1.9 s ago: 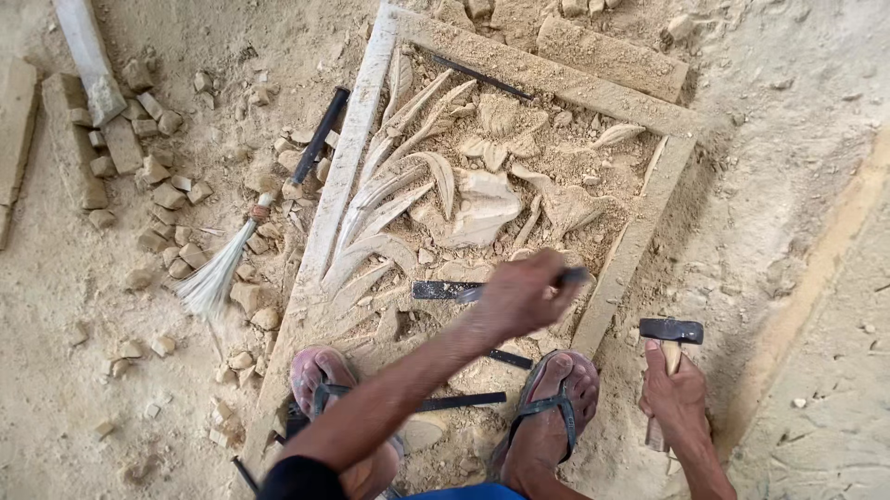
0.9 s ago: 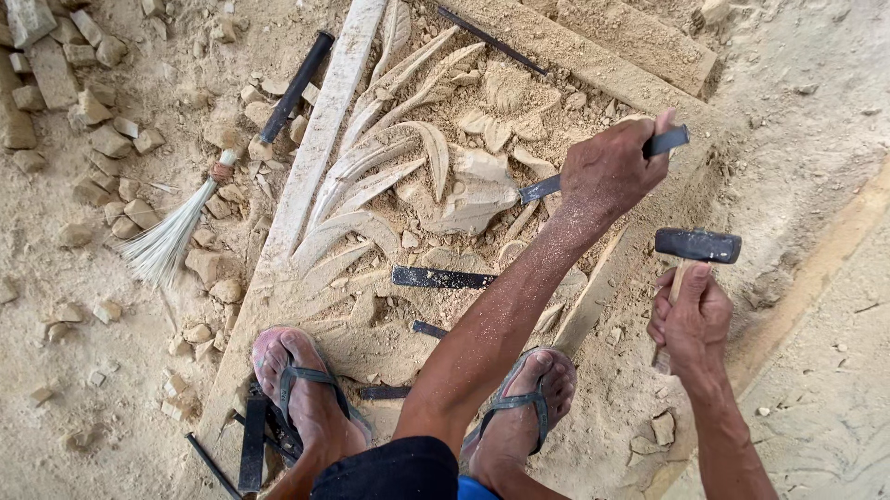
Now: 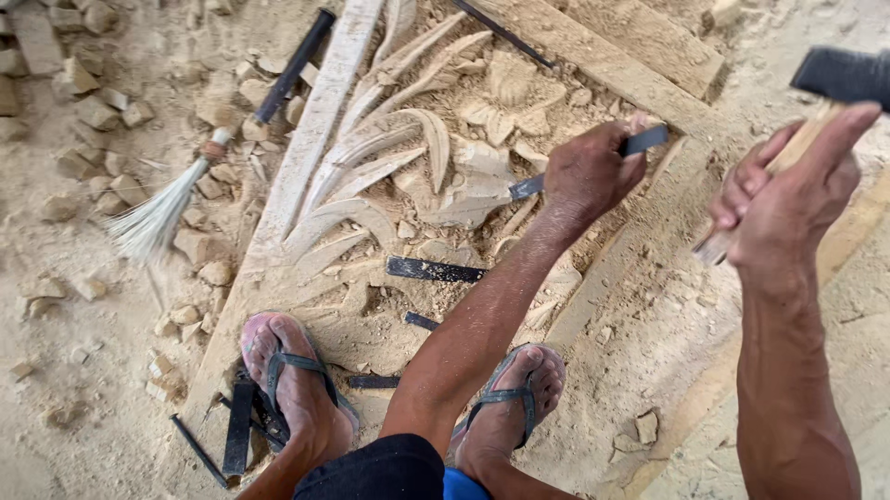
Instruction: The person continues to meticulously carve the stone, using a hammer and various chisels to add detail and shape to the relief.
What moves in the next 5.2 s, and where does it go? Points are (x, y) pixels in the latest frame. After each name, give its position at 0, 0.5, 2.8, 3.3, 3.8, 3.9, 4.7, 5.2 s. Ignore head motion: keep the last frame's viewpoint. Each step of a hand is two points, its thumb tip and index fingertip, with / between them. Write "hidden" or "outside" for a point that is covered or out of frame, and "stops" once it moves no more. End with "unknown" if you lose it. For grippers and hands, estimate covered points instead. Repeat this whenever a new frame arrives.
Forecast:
small sledge hammer with wooden handle: (814, 128) (755, 168) (715, 72) (681, 120) (746, 93) (749, 87) (753, 115) (684, 186)
flat steel chisel: (588, 162) (584, 169) (550, 149) (555, 162) (562, 154) (563, 160) (543, 176) (553, 188)
left hand: (637, 146)/(629, 152) (641, 163)/(622, 170) (590, 107)/(589, 123) (599, 127)/(596, 138) (608, 124)/(614, 109) (605, 126)/(607, 135) (536, 183)/(547, 190) (596, 172)/(596, 182)
right hand: (864, 125)/(773, 158) (779, 160)/(722, 197) (730, 55)/(692, 112) (676, 102)/(663, 168) (777, 71)/(724, 142) (746, 87)/(712, 147) (763, 118)/(712, 172) (698, 176)/(670, 225)

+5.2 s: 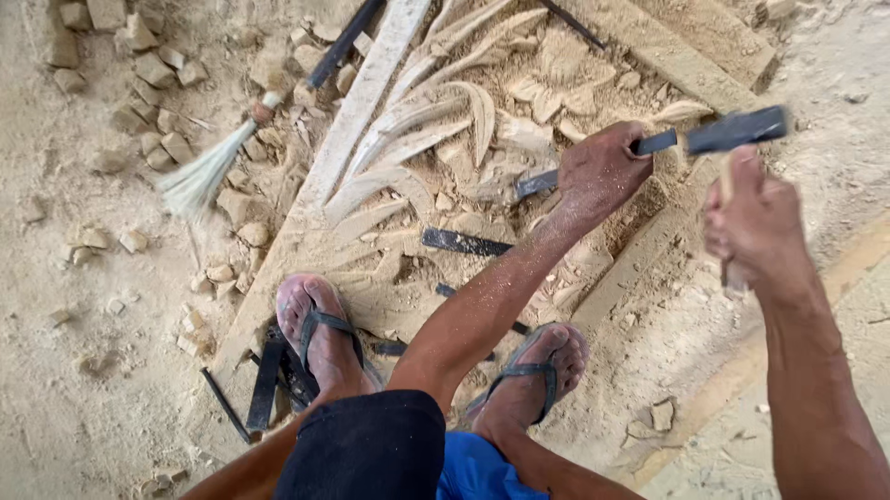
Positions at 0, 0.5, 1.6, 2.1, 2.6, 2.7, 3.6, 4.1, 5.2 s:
small sledge hammer with wooden handle: (733, 164) (755, 202) (752, 285) (675, 275) (680, 249) (702, 279) (689, 237) (762, 263) (718, 196)
flat steel chisel: (595, 164) (604, 181) (580, 207) (575, 217) (570, 198) (591, 243) (578, 196) (578, 196) (574, 176)
left hand: (641, 150)/(640, 159) (652, 172)/(647, 176) (637, 249)/(631, 234) (620, 245)/(627, 234) (632, 226)/(625, 219) (639, 263)/(641, 256) (649, 205)/(637, 206) (639, 200)/(637, 198) (633, 176)/(626, 183)
right hand: (748, 154)/(714, 203) (791, 210)/(738, 240) (762, 290)/(689, 296) (695, 274)/(643, 296) (704, 271)/(657, 281) (703, 276)/(665, 288) (709, 238)/(664, 266) (760, 249)/(700, 267) (729, 198)/(688, 235)

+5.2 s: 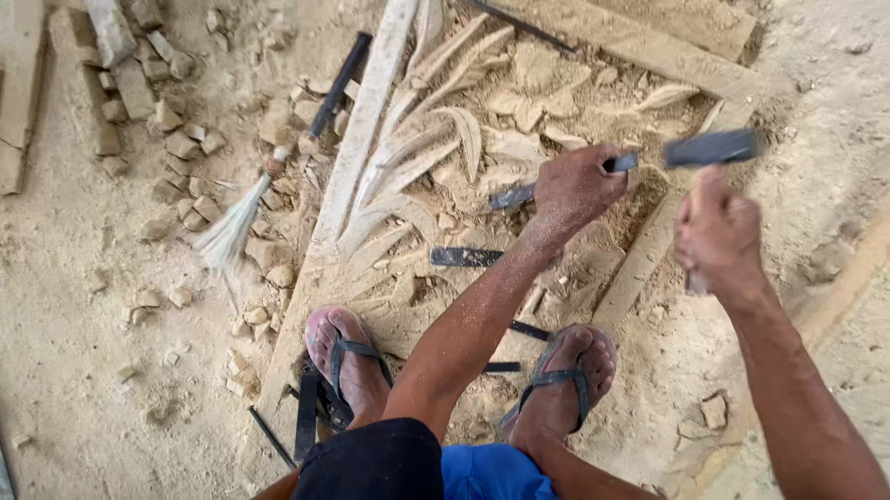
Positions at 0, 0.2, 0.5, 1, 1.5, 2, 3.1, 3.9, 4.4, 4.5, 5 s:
small sledge hammer with wooden handle: (705, 178) (678, 180) (704, 182) (740, 185) (675, 220) (687, 246) (656, 311) (664, 339) (560, 346) (581, 353) (542, 346)
flat steel chisel: (565, 181) (565, 179) (568, 181) (555, 190) (553, 201) (553, 209) (530, 231) (521, 242) (507, 253) (508, 251) (498, 249)
left hand: (622, 171)/(618, 180) (626, 174)/(618, 172) (623, 172)/(619, 179) (615, 178)/(615, 187) (610, 207)/(604, 208) (604, 229)/(600, 221) (580, 263)/(579, 260) (589, 279)/(560, 279) (548, 301)/(540, 293) (543, 307)/(537, 298) (533, 311)/(526, 300)
right hand: (716, 179)/(684, 221) (730, 180)/(679, 215) (736, 185)/(684, 225) (744, 189)/(691, 223) (689, 220)/(653, 256) (702, 251)/(655, 273) (649, 313)/(603, 328) (656, 339)/(619, 358) (548, 344)/(527, 364) (566, 356)/(543, 378) (532, 348)/(514, 373)

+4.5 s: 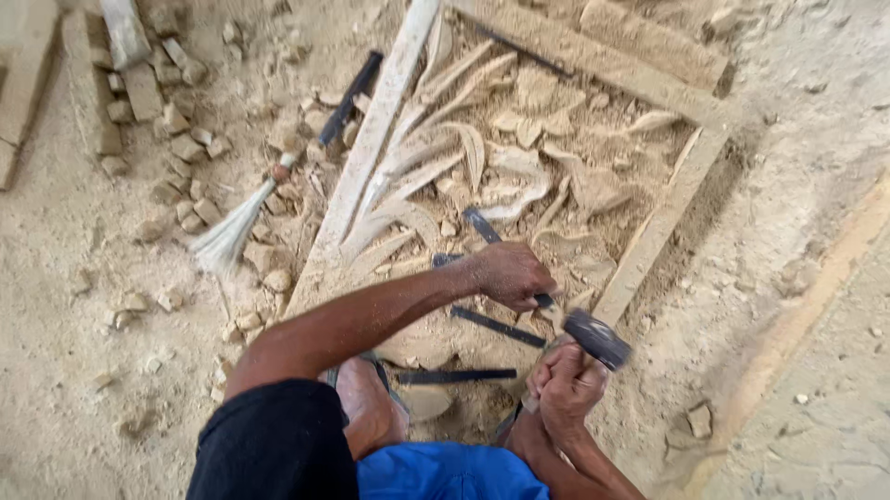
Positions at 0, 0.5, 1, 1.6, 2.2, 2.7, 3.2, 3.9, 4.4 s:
small sledge hammer with wooden handle: (581, 354) (543, 349) (576, 381) (637, 347) (679, 320) (773, 247) (727, 272) (651, 282) (712, 307)
flat steel chisel: (509, 258) (499, 257) (501, 264) (560, 267) (605, 227) (595, 209) (581, 221) (561, 231) (651, 221)
left hand: (542, 313)/(536, 304) (533, 316)/(525, 306) (531, 312)/(526, 307) (611, 318)/(597, 313) (681, 233)/(645, 247) (654, 209)/(643, 211) (645, 239)/(635, 236) (620, 266)/(616, 259) (727, 235)/(697, 247)
right hand: (567, 357)/(545, 379) (533, 350)/(515, 375) (548, 358)/(534, 379) (620, 342)/(607, 347) (685, 318)/(650, 337) (774, 251)/(712, 269) (739, 279)/(683, 294) (675, 296)/(629, 311) (715, 298)/(673, 314)

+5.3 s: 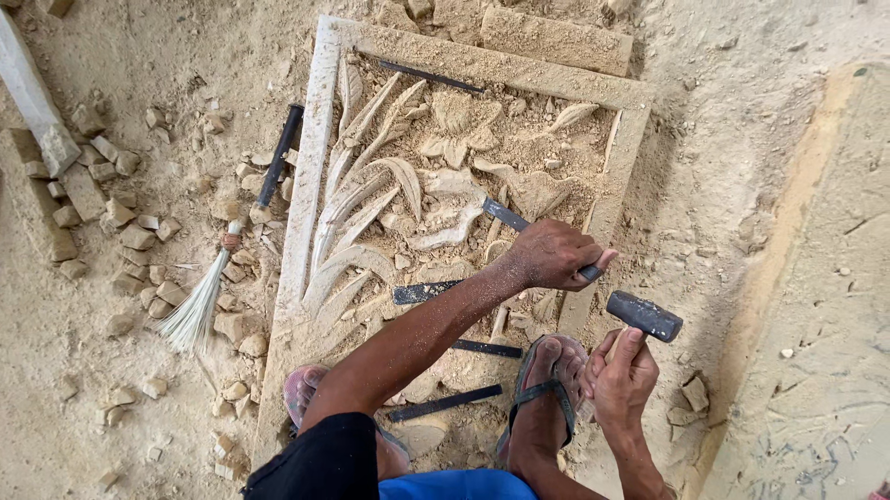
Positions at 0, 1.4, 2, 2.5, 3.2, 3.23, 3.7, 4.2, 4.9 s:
small sledge hammer with wooden handle: (631, 336) (641, 296) (654, 286) (631, 262) (555, 243) (560, 249) (354, 485) (433, 426) (506, 371)
flat steel chisel: (541, 240) (537, 221) (516, 209) (69, 243) (191, 209) (181, 187) (355, 161) (343, 175) (314, 9)
small white-bristled hand broom: (204, 293) (204, 293) (204, 293) (204, 293) (204, 293) (214, 255) (368, 227) (368, 201) (349, 86)
left hand: (612, 264)/(584, 268) (591, 261)/(591, 247) (588, 230)/(566, 237) (211, 234)/(207, 231) (206, 222)/(184, 236) (202, 198)/(179, 218) (421, 205)/(409, 179) (437, 227)/(414, 204) (425, 60)/(427, 39)
right hand: (636, 337)/(604, 358) (644, 295)/(602, 312) (638, 279)/(615, 310) (609, 274)/(632, 306) (536, 259)/(552, 285) (541, 266)/(557, 293) outside unknown

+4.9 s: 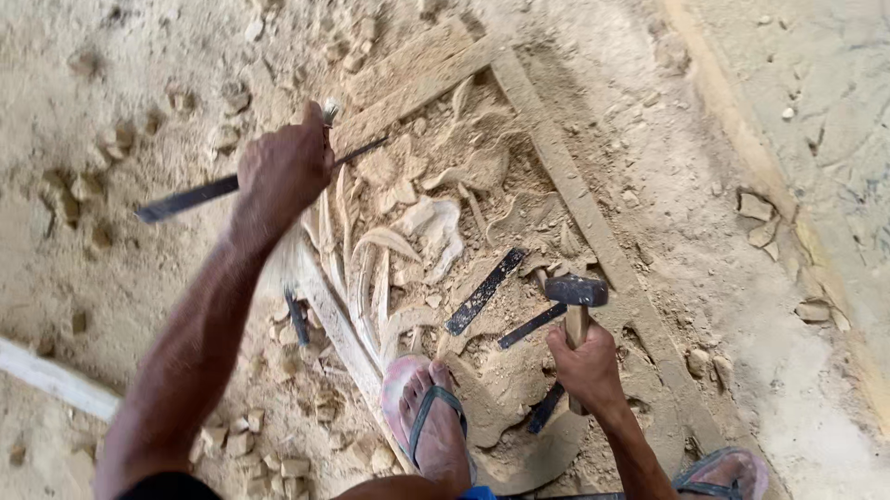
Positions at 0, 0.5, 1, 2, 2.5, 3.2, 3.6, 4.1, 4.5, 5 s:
small sledge hammer with wooden handle: (576, 317) (599, 338) (592, 323) (585, 240) (574, 238) (591, 248) (610, 281) (576, 270) (596, 310) (545, 300)
flat steel chisel: (229, 185) (492, 247) (510, 226) (499, 216) (499, 212) (495, 214) (488, 217) (481, 219) (500, 244) (473, 232)
small white-bristled hand broom: (295, 215) (279, 239) stops
left hand: (325, 153)/(316, 139) (555, 264)/(532, 268) (569, 246)/(546, 247) (552, 217)/(538, 215) (538, 217)/(528, 208) (536, 234)/(527, 223) (527, 241)/(520, 232) (521, 236)/(514, 237) (556, 269)/(537, 272) (522, 255)/(514, 250)
right hand: (552, 337)/(559, 355) (570, 335)/(562, 351) (592, 326)/(569, 335) (602, 236)/(569, 264) (602, 237)/(564, 259) (597, 243)/(565, 273) (596, 268)/(555, 284) (579, 270)/(543, 294) (576, 303)/(564, 339) (552, 301)/(518, 320)

